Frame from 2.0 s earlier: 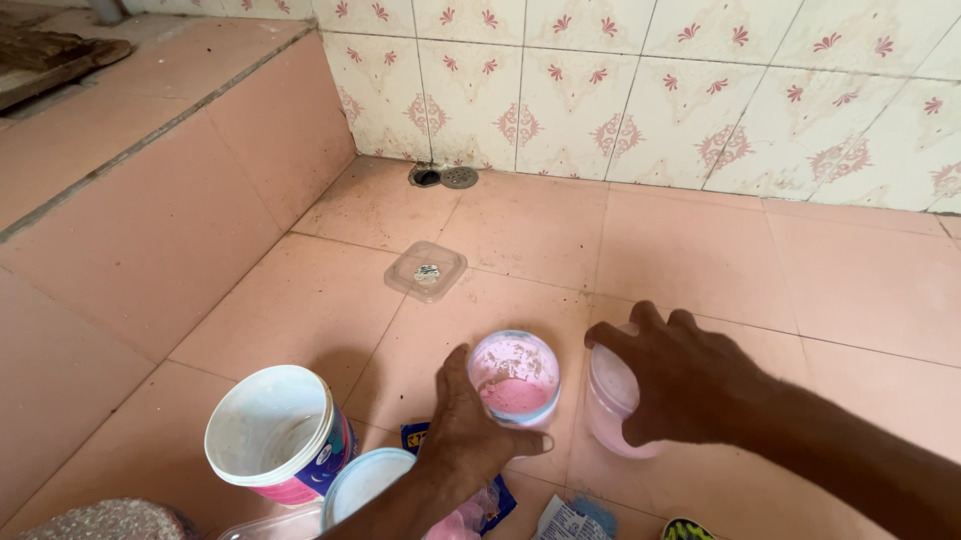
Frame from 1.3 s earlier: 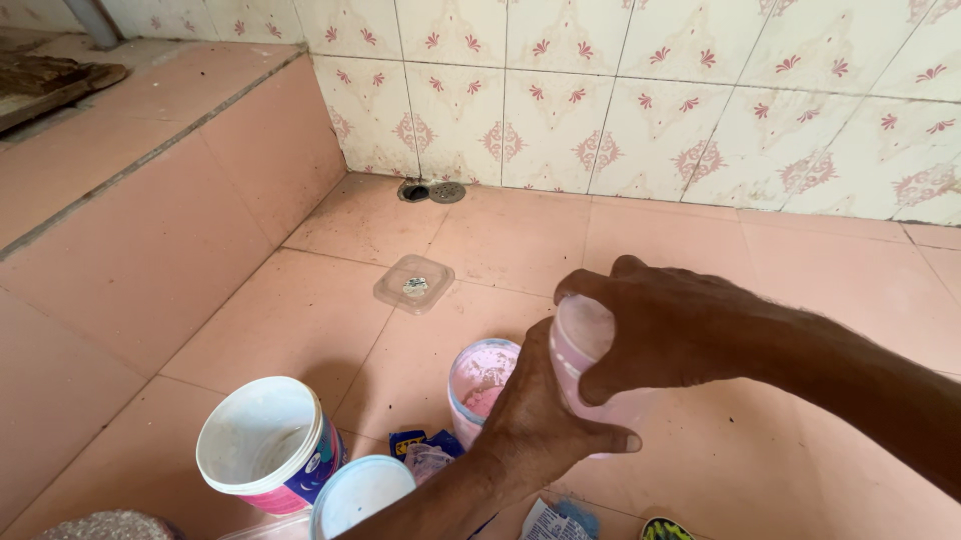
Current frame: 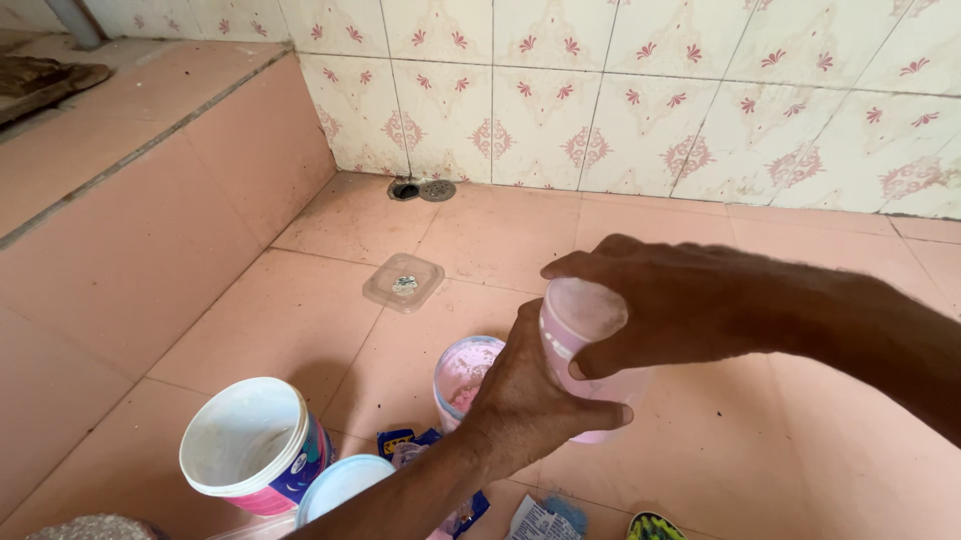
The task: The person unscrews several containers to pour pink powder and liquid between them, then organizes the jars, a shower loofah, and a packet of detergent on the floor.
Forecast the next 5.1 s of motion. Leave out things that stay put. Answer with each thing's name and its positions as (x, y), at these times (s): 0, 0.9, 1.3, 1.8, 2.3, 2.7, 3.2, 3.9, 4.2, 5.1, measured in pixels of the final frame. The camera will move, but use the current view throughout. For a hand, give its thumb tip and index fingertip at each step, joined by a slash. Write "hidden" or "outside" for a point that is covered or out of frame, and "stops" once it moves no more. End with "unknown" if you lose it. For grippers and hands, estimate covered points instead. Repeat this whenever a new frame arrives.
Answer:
pink jar with pale lid: (589, 357) (589, 351) (586, 349) (591, 350) (592, 355) (588, 351) (591, 360) (552, 345) (533, 318) (513, 299)
left hand: (629, 416)/(569, 308) (631, 401)/(563, 304) (638, 402)/(571, 303) (641, 397)/(575, 288) (644, 408)/(583, 311) (637, 393)/(568, 295) (649, 401)/(584, 316) (607, 393)/(529, 274) (575, 365)/(517, 257) (556, 345)/(492, 226)
right hand: (562, 381)/(539, 273) (559, 334)/(552, 259) (555, 327)/(585, 267) (555, 336)/(535, 257) (579, 332)/(540, 296) (558, 329)/(541, 258) (555, 335)/(580, 283) (506, 325)/(513, 250) (480, 269)/(533, 218) (468, 267)/(504, 210)

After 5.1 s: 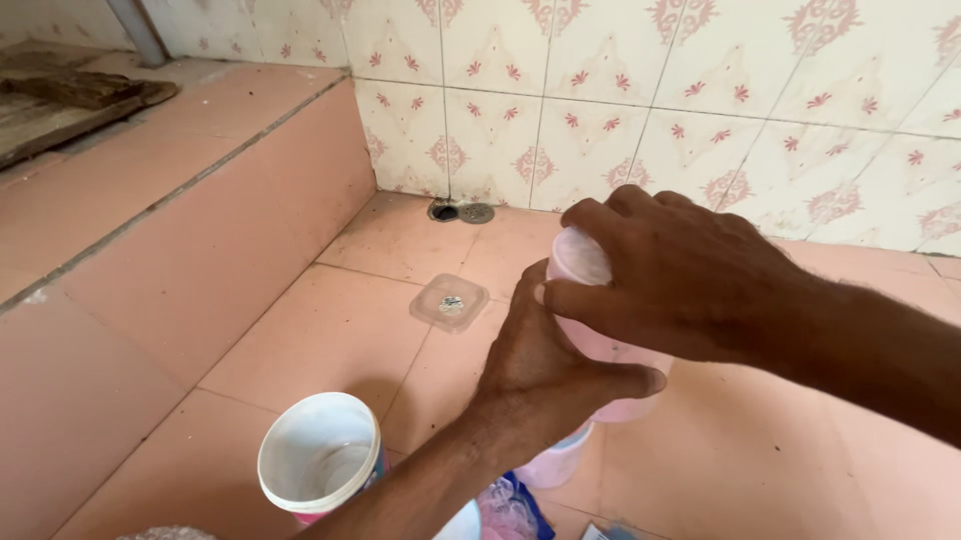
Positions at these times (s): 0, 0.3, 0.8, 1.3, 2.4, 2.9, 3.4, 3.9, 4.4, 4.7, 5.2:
pink jar with pale lid: (604, 333) (617, 332) (650, 346) (648, 357) (651, 379) (668, 372) (695, 365) (764, 362) (845, 402) (858, 424) (842, 458)
left hand: (659, 381)/(579, 260) (672, 379)/(588, 264) (722, 403)/(640, 287) (718, 405)/(619, 289) (721, 433)/(632, 316) (732, 424)/(641, 311) (746, 416)/(649, 301) (777, 416)/(686, 285) (763, 392)/(708, 316) (762, 384)/(711, 324) (771, 359)/(727, 329)
right hand: (562, 300)/(588, 245) (572, 300)/(580, 240) (614, 323)/(626, 251) (607, 337)/(599, 260) (610, 352)/(631, 286) (624, 348)/(642, 297) (659, 356)/(668, 304) (725, 363)/(728, 271) (806, 380)/(831, 324) (843, 426)/(846, 381) (814, 446)/(846, 390)

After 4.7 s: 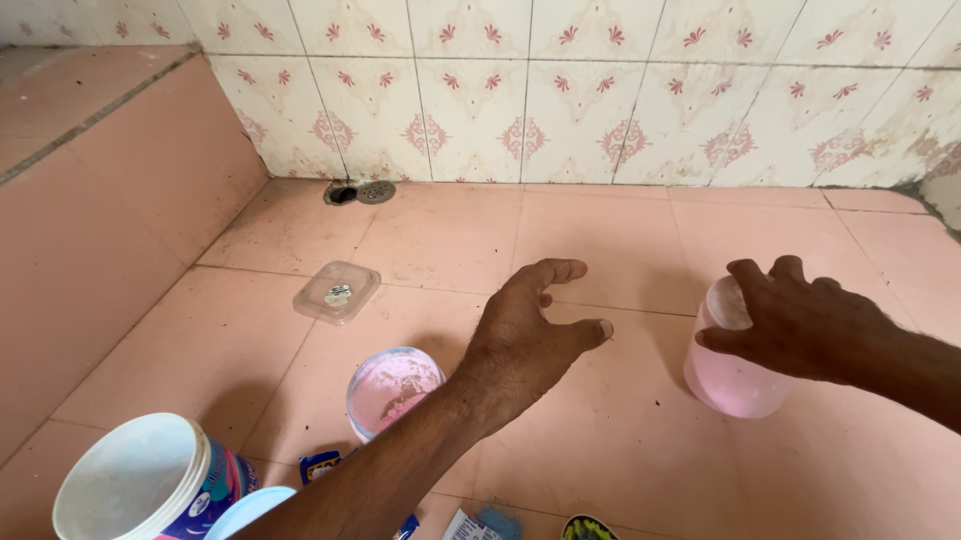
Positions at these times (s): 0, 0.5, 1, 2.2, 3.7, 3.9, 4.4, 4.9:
pink jar with pale lid: (736, 357) (722, 391) (683, 383) stops
light blue screw lid: (251, 511) (251, 511) (251, 511) (251, 511) outside outside (256, 464) (270, 388)
left hand: (604, 334)/(569, 277) (614, 307)/(588, 280) (600, 305)/(586, 265) (276, 418)/(277, 348) outside/(267, 516) outside/(269, 505) (244, 440)/(246, 393) (249, 351)/(240, 308)
right hand: (722, 360)/(726, 316) (693, 384)/(729, 324) (616, 324)/(621, 263) (312, 430)/(307, 352) outside/(304, 490) outside/(302, 485) outside/(280, 399) (245, 476)/(243, 321)

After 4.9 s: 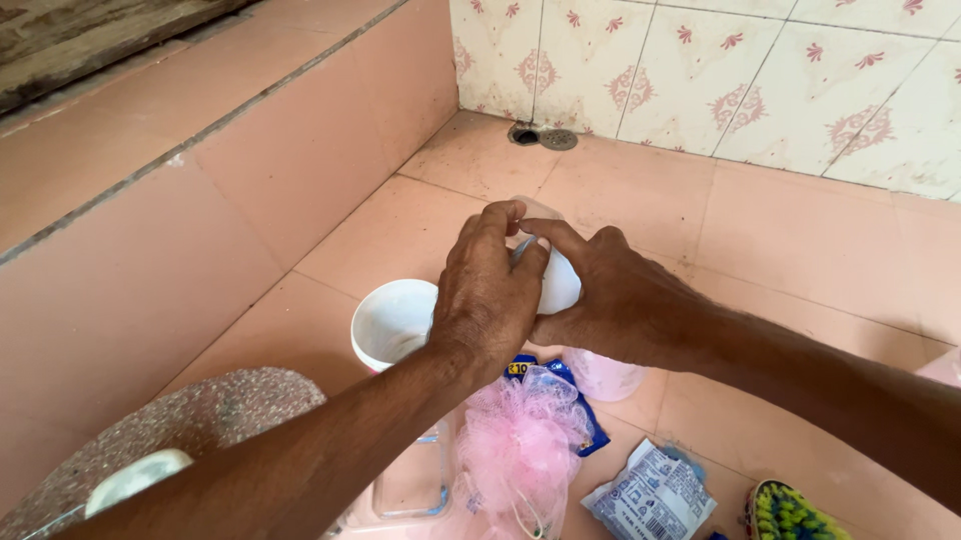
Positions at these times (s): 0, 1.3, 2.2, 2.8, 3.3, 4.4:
light blue screw lid: (547, 279) (619, 310) (613, 320) stops
left hand: (536, 243)/(516, 208) (615, 286)/(591, 277) (587, 340)/(582, 286) stops
right hand: (517, 346)/(518, 219) (607, 365)/(632, 270) (609, 382)/(620, 274) (609, 374)/(591, 280) (611, 376)/(592, 292) (604, 372)/(595, 283)

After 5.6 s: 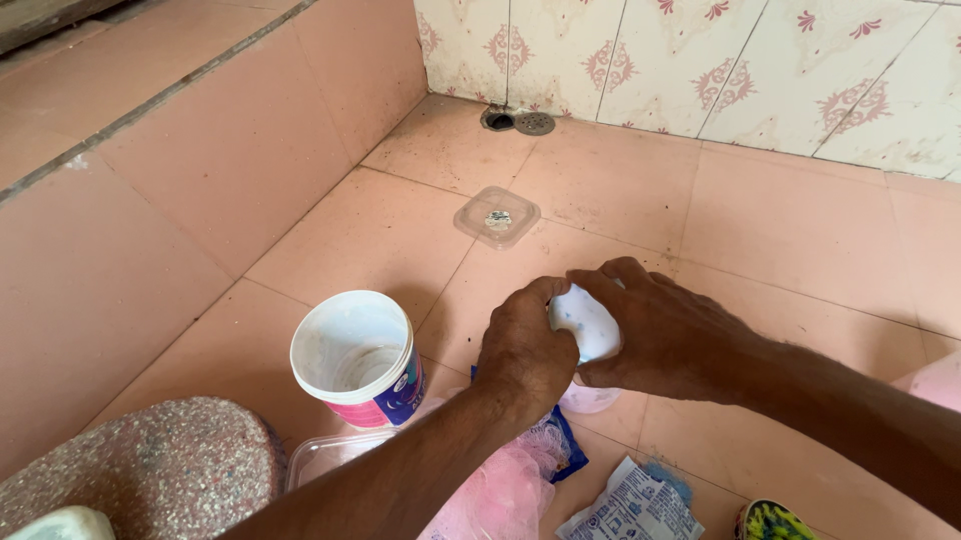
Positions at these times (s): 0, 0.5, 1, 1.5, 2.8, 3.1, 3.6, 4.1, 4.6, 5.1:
clear jar of pink powder: (590, 375) (590, 375) (593, 364) (605, 298) (612, 273) (615, 258) (663, 293) (727, 262) (663, 279) (692, 270)
light blue screw lid: (584, 324) (586, 326) (601, 317) (617, 231) (618, 187) (621, 175) (665, 171) (733, 98) (715, 109) (697, 120)
left hand: (557, 345)/(562, 287) (560, 343)/(564, 293) (577, 299)/(566, 285) (611, 294)/(555, 227) (666, 319)/(570, 214) (671, 316)/(564, 218) (703, 327)/(680, 248) (697, 185)/(729, 233) (711, 329)/(609, 262) (740, 249)/(704, 236)
right hand: (582, 385)/(568, 286) (582, 386)/(567, 269) (591, 391)/(573, 269) (603, 311)/(604, 186) (580, 238)/(611, 160) (571, 214)/(611, 139) (661, 206)/(611, 154) (777, 75)/(658, 144) (616, 174)/(618, 198) (701, 124)/(640, 175)

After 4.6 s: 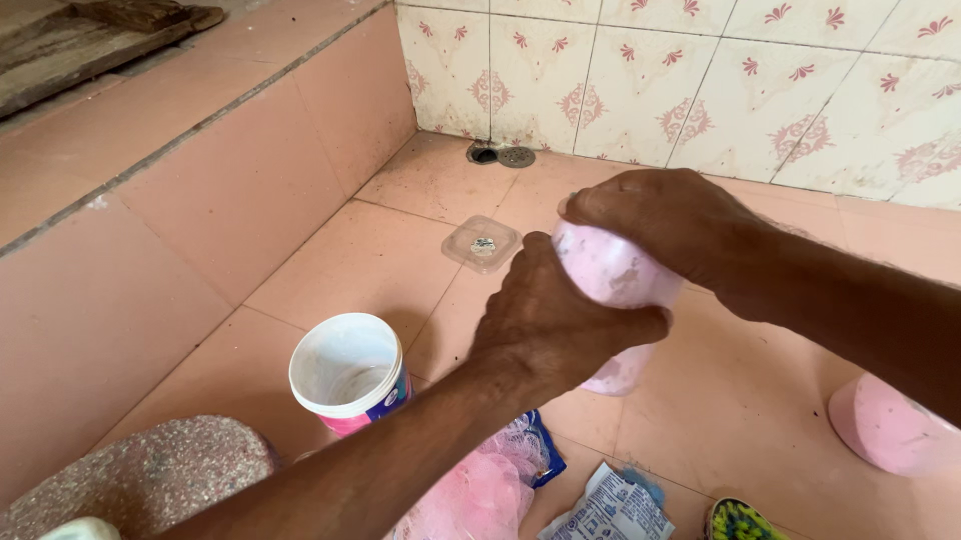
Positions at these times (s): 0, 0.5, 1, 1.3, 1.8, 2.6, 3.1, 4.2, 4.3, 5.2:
clear jar of pink powder: (616, 297) (630, 287) (784, 171) (710, 217) (636, 263) (625, 281) (616, 261) (610, 265) (609, 265) (604, 275)
light blue screw lid: (642, 156) (630, 164) (638, 10) (698, 68) (666, 119) (620, 190) (624, 153) (596, 161) (604, 159) (586, 174)
left hand: (655, 339)/(573, 284) (655, 268)/(648, 259) (639, 7)/(774, 91) (678, 139)/(693, 190) (689, 290)/(593, 257) (666, 280)/(652, 256) (656, 244)/(626, 205) (661, 249)/(620, 205) (640, 254)/(613, 218) (663, 262)/(614, 206)
right hand: (571, 208)/(579, 228) (629, 169)/(591, 209) (720, 90)/(644, 150) (732, 43)/(649, 123) (587, 161)/(573, 187) (595, 170)/(586, 216) (629, 122)/(592, 169) (602, 147)/(589, 190) (607, 139)/(578, 180) (585, 176)/(576, 201)

